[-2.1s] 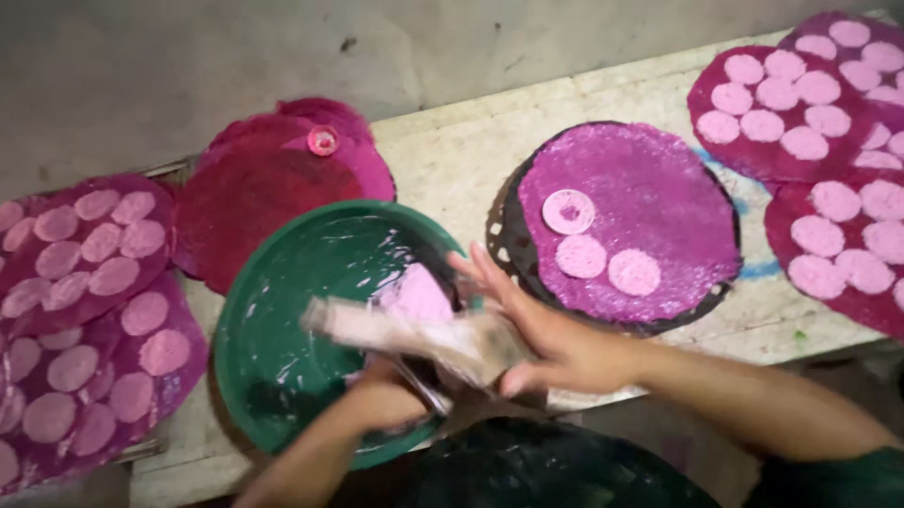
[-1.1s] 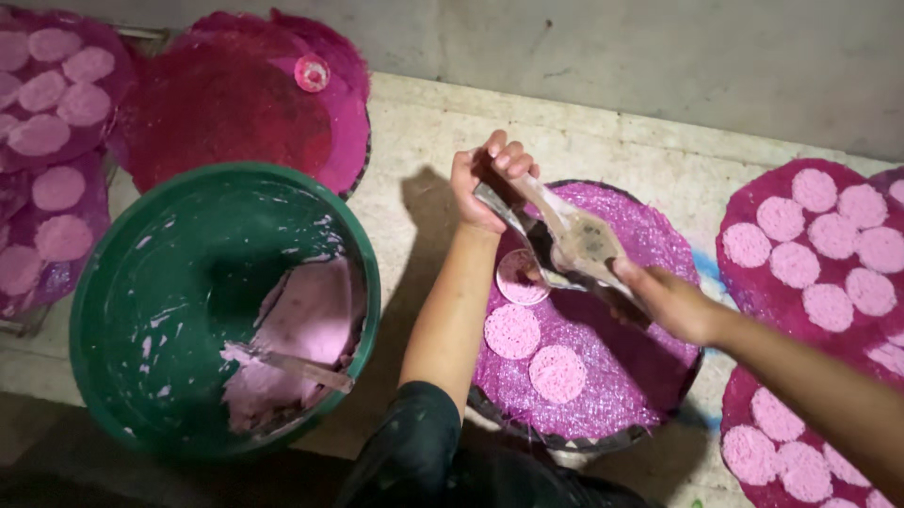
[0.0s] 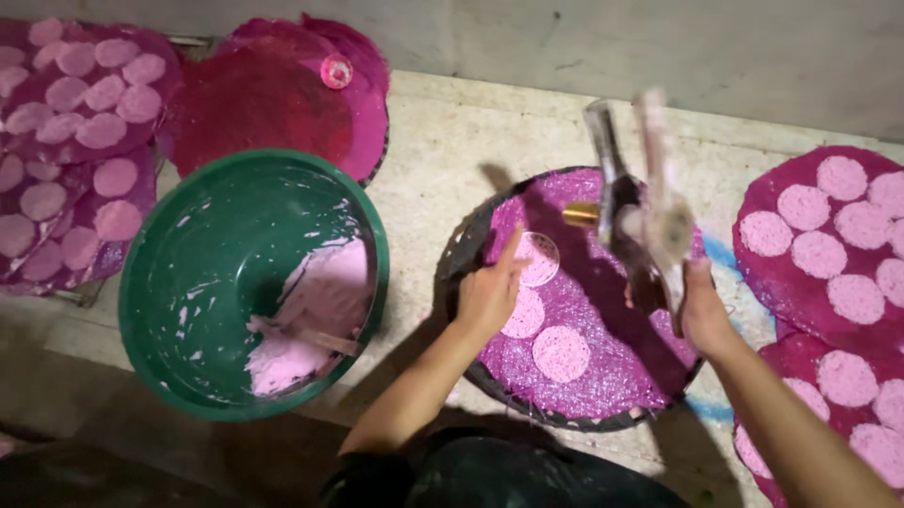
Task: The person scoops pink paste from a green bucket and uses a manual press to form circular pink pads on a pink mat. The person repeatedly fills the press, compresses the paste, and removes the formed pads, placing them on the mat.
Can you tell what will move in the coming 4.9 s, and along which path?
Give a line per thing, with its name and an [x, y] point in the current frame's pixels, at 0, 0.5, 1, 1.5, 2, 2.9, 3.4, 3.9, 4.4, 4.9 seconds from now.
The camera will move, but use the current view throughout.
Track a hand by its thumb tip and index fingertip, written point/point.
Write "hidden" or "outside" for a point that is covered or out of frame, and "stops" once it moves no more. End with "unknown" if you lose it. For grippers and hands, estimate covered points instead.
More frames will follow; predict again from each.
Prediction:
metal hand press with brass nozzle: [647, 226] [748, 315] [766, 335] [772, 315] [761, 329] [733, 375] [560, 353] [526, 315] [540, 298] [545, 314]
white ring mold: [533, 260] [534, 262] [535, 265] [568, 198] [568, 198] [522, 332] [519, 332] stops
left hand: [519, 278]/[513, 233] [526, 290]/[535, 257] [543, 294]/[521, 232] [505, 185]/[485, 156] [483, 307]/[445, 275] [529, 371]/[537, 357] [446, 243]/[519, 231] [421, 243]/[442, 251] [447, 224]/[463, 238] [456, 241]/[468, 254]
right hand: [701, 258]/[635, 273] [781, 393]/[702, 315] [787, 416]/[723, 329] [723, 408]/[705, 332] [721, 423]/[699, 345] [686, 460]/[672, 379] [624, 368]/[594, 414] [558, 324]/[584, 368] [567, 313]/[587, 323] [576, 321]/[594, 356]

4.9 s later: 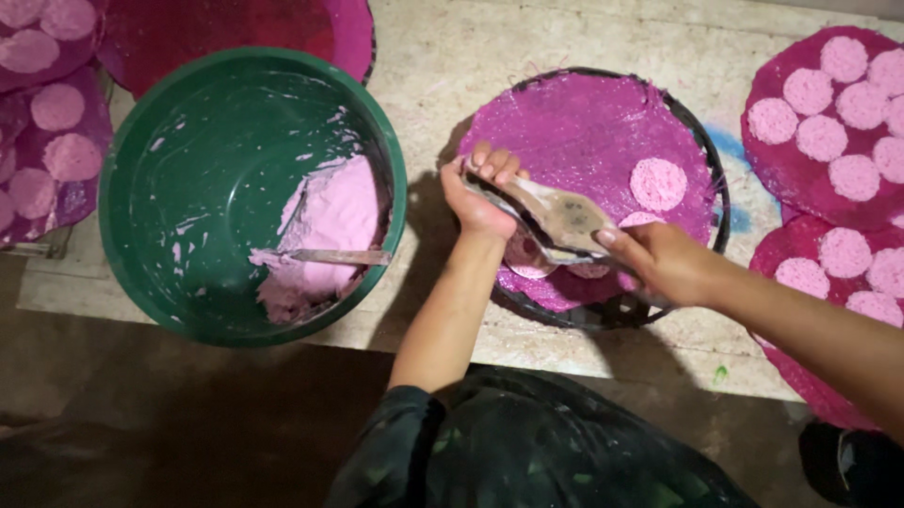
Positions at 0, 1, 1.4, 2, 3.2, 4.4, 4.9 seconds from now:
metal hand press with brass nozzle: [562, 226] [705, 223] [763, 265] [439, 471] outside [94, 243] [96, 235]
white ring mold: [531, 251] [534, 258] [519, 194] [466, 198] stops
flat metal spatula: [331, 255] [331, 255] [331, 255] [331, 255] hidden [105, 231] [21, 258]
left hand: [458, 149]/[473, 164] [532, 298]/[532, 219] [532, 228]/[510, 144] [417, 458]/[437, 421] [4, 257]/outside [115, 275]/[108, 224] [117, 270]/[88, 212]
right hand: [598, 231]/[613, 267] [743, 310]/[673, 279] [766, 340]/[707, 310] outside/[525, 422] [269, 267]/[249, 245] [139, 238]/[139, 222] [115, 276]/[99, 248]

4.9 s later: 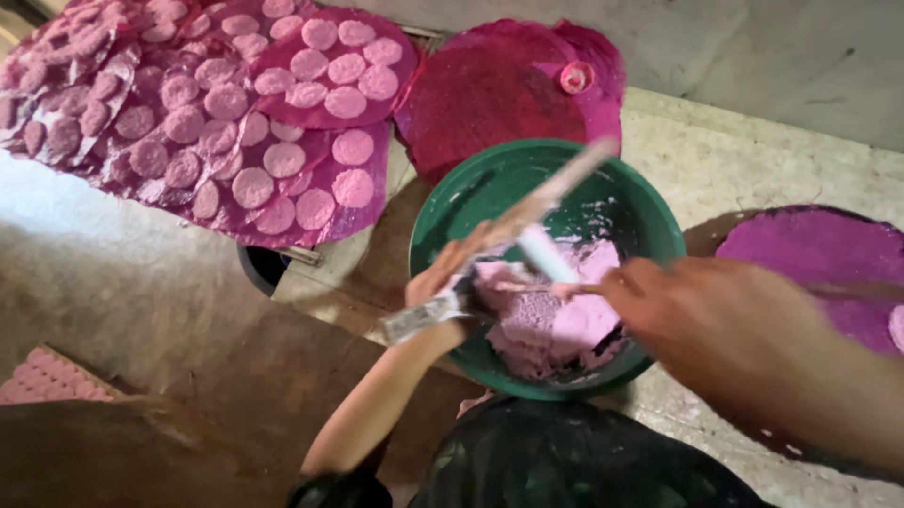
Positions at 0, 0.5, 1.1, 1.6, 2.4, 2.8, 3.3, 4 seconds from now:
metal hand press with brass nozzle: [487, 268] [480, 268] [449, 232] [465, 215] [713, 371] [867, 501] outside outside
flat metal spatula: [554, 288] [565, 278] [489, 235] [527, 269] [582, 302] [609, 318] stops
left hand: [490, 300]/[491, 249] [482, 274]/[474, 217] [466, 233]/[445, 199] [481, 241]/[465, 198] [640, 413]/[652, 363] [844, 506]/[863, 474] [802, 376]/[804, 326] [731, 377]/[688, 329]
right hand: [664, 325]/[630, 296] [655, 312]/[631, 287] [560, 287]/[537, 239] [558, 303]/[550, 267] outside/[886, 238] outside outside outside

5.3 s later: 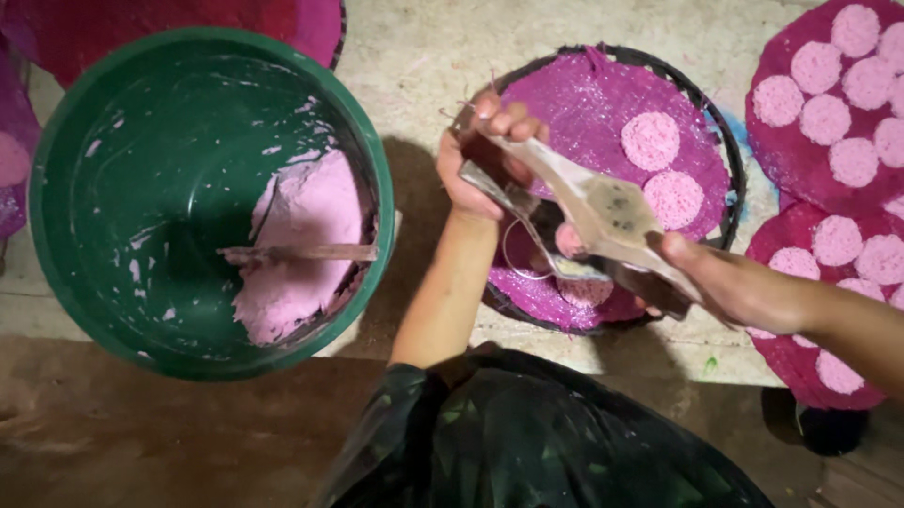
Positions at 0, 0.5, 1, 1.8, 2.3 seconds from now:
metal hand press with brass nozzle: [593, 226] [581, 228] [555, 212] [566, 198] [758, 217]
left hand: [457, 122]/[484, 121] [458, 137]/[479, 133] [423, 112]/[456, 115] [448, 93]/[488, 90] [531, 291]/[536, 207]
right hand: [675, 242]/[637, 260] [634, 242]/[647, 296] [605, 238]/[603, 276] [618, 229]/[597, 230] [813, 309]/[732, 228]

